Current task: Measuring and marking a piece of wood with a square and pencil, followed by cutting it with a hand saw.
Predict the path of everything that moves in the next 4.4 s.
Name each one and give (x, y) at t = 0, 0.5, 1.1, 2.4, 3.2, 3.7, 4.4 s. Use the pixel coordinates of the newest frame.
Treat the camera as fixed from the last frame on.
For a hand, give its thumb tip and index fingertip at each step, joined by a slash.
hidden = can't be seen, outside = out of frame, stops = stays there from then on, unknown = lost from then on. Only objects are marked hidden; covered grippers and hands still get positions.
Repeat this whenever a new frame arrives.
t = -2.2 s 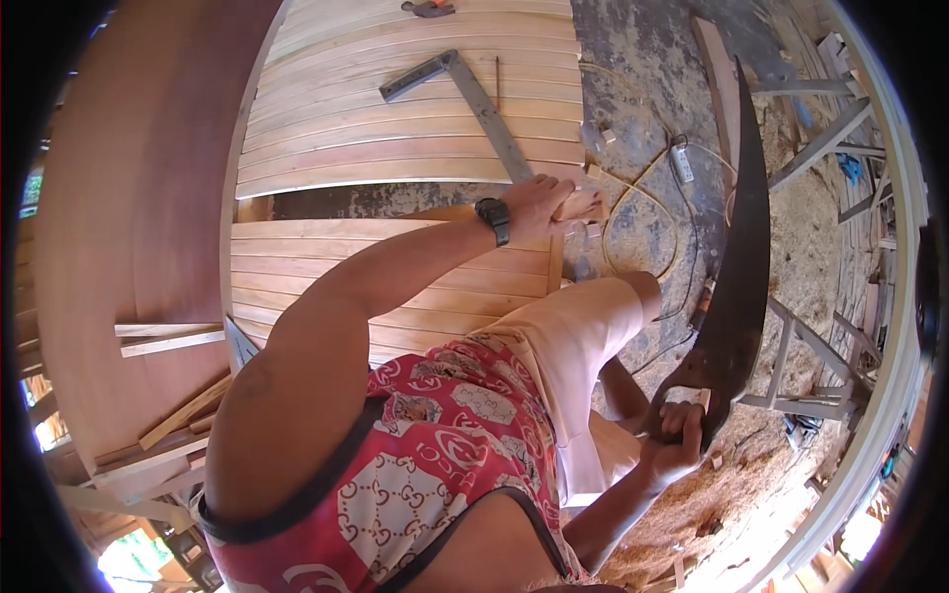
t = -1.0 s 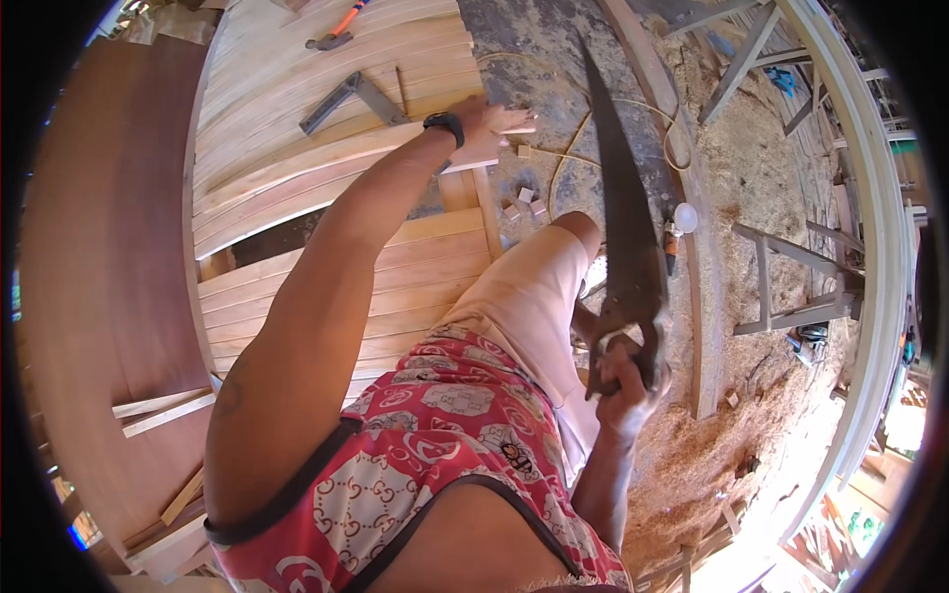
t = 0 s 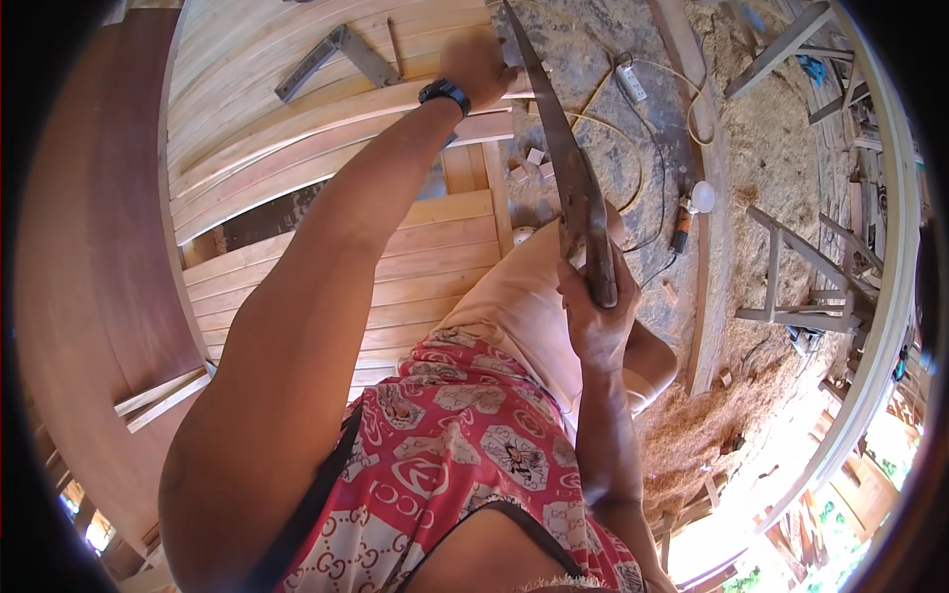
hand saw: (569, 166) (574, 220) (582, 229) (570, 197) (545, 100) (543, 109) (539, 88)
right hand: (565, 269)/(588, 235) (564, 357)/(589, 318) (579, 369)/(597, 329) (573, 303)/(584, 278) (545, 183)/(556, 185) (539, 178)/(551, 182) (543, 160)/(553, 164)

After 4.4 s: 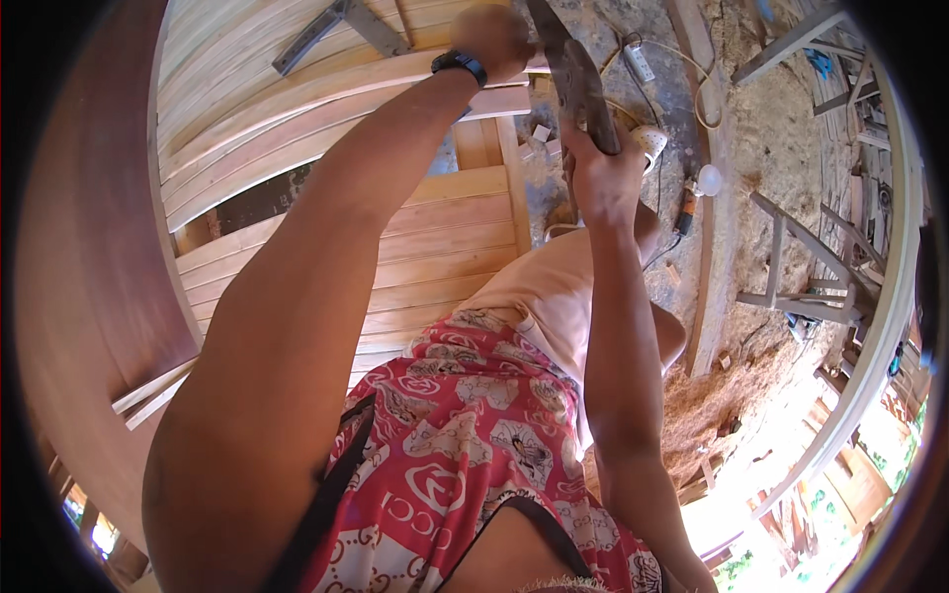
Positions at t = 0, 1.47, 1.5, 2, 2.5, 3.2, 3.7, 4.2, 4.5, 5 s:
hand saw: (566, 62) (583, 177) (582, 181) (603, 137) (604, 225) (605, 231) (602, 203) (584, 117) (617, 234) (575, 95)
left hand: (531, 49)/(521, 48) (525, 53)/(525, 50) (524, 54)/(526, 50) (518, 54)/(516, 30) (520, 53)/(521, 32) (518, 52)/(520, 31) (518, 53)/(520, 32) (525, 47)/(527, 43) (516, 48)/(512, 35) (531, 37)/(517, 27)
right hand: (570, 137)/(578, 142) (570, 281)/(592, 255) (567, 288)/(591, 260) (588, 267)/(616, 219) (596, 368)/(617, 338) (594, 381)/(616, 353) (594, 318)/(615, 292) (588, 221)/(603, 201) (615, 386)/(626, 384) (563, 185)/(578, 167)

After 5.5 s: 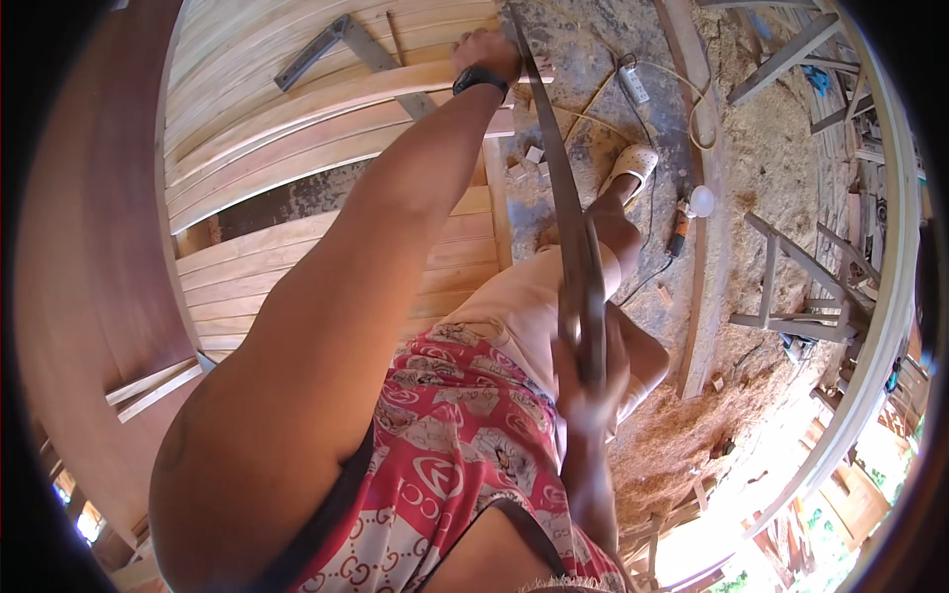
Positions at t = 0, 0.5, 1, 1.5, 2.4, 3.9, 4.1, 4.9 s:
hand saw: (568, 208) (550, 103) (549, 109) (570, 199) (560, 157) (537, 60) (574, 229) (578, 243)
right hand: (557, 337)/(587, 306) (544, 186)/(558, 181) (540, 185)/(557, 180) (562, 313)/(582, 289) (554, 253)/(571, 243) (540, 140)/(552, 144) (567, 357)/(589, 328) (573, 400)/(588, 367)

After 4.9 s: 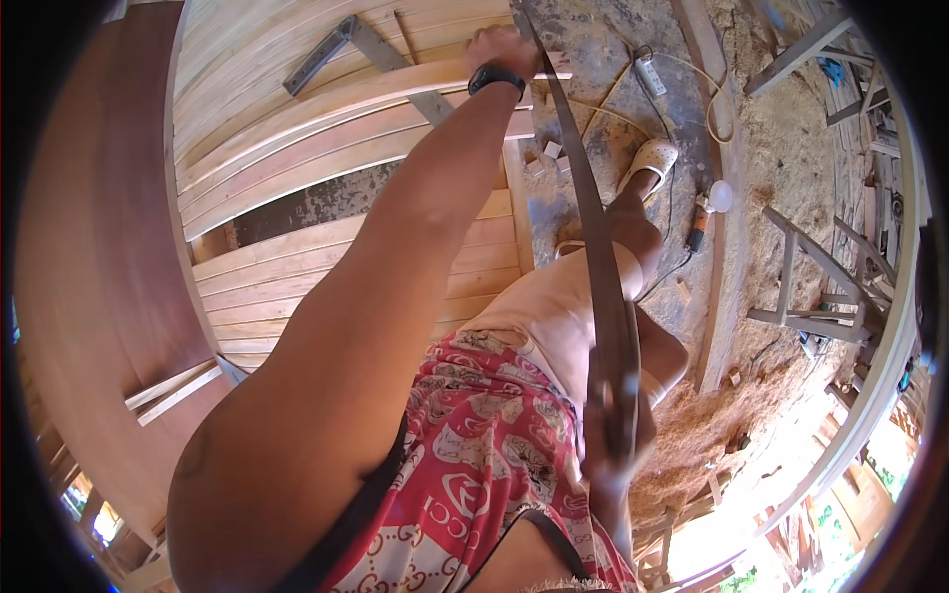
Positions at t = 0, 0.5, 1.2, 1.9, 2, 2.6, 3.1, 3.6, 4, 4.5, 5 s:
hand saw: (601, 252) (599, 249) (598, 240) (585, 186) (567, 104) (562, 87) (585, 168) (589, 215) (560, 93) (561, 107) (655, 193)
left hand: (524, 39)/(515, 40) (527, 41)/(513, 42) (526, 40)/(514, 43) (527, 42)/(517, 44) (525, 40)/(514, 43) (527, 43)/(516, 44) (529, 43)/(517, 47) (528, 38)/(516, 44) (526, 38)/(515, 42) (527, 40)/(515, 42) (514, 34)/(497, 24)
right hand: (594, 409)/(609, 377) (596, 407)/(610, 390) (594, 365)/(608, 338) (589, 283)/(605, 251) (564, 177)/(576, 166) (565, 157)/(572, 164) (585, 266)/(601, 242) (589, 348)/(603, 322) (564, 172)/(572, 166) (558, 180)/(569, 171) (667, 317)/(655, 287)

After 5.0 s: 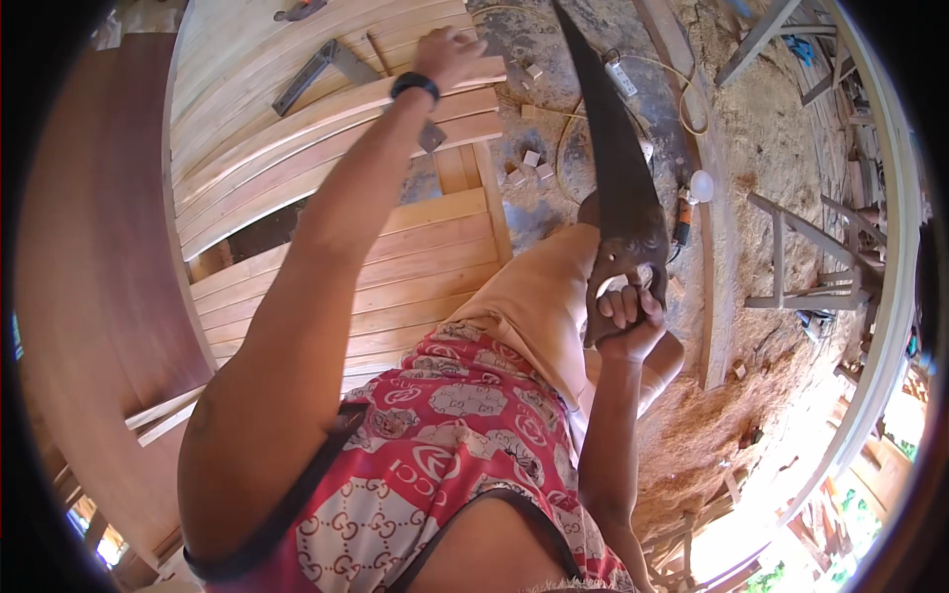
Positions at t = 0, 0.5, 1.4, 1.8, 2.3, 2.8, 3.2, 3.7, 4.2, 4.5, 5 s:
hand saw: (620, 170) (658, 214) (658, 220) (660, 214) (667, 177) (663, 196) (661, 193) (656, 196) (658, 223) (658, 213) (659, 226)
long narrow wooden plank: (335, 107) (306, 110) (320, 207) (318, 209) (315, 213) (315, 210) (316, 210) (324, 212) stops
left hand: (478, 45)/(463, 39) (335, 117)/(333, 90) (331, 217)/(335, 187) (346, 209)/(338, 183) (370, 204)/(350, 182) (374, 204)/(349, 185) (376, 202)/(349, 190) (385, 205)/(360, 194) (379, 197)/(350, 185) stops
right hand: (648, 290)/(633, 263) (640, 322)/(633, 322) (644, 321)/(632, 292) (646, 319)/(636, 292) (646, 309)/(639, 298) (650, 299)/(642, 286) (653, 302)/(645, 286) (646, 311)/(638, 293) (648, 321)/(640, 308) (645, 316)/(636, 299) (646, 325)/(635, 309)

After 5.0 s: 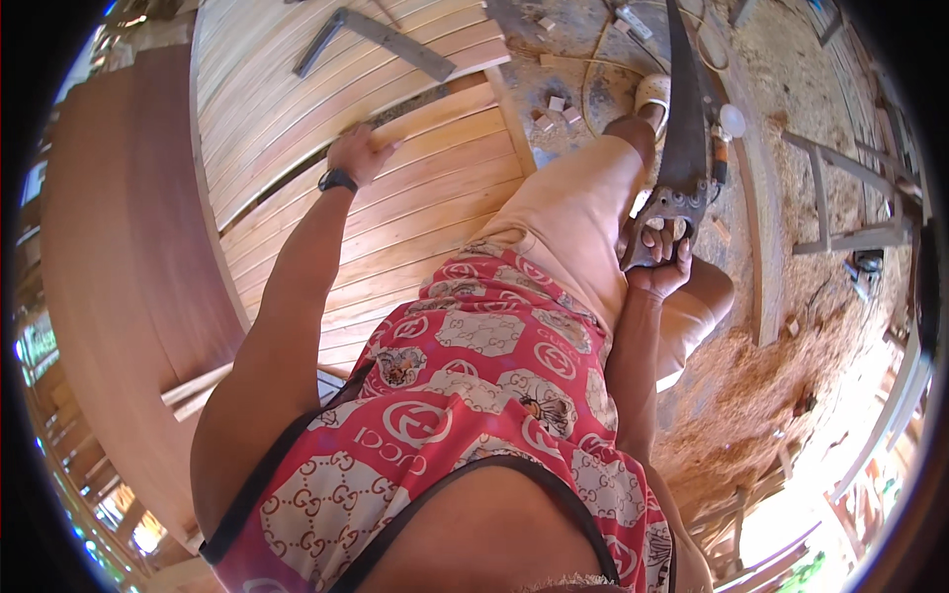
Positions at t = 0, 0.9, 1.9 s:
hand saw: (685, 133) (662, 61) outside
left hand: (399, 143)/(371, 135) (390, 156)/(362, 130) (408, 152)/(389, 127)
right hand: (689, 242)/(675, 226) (691, 188)/(669, 154) outside/(511, 15)

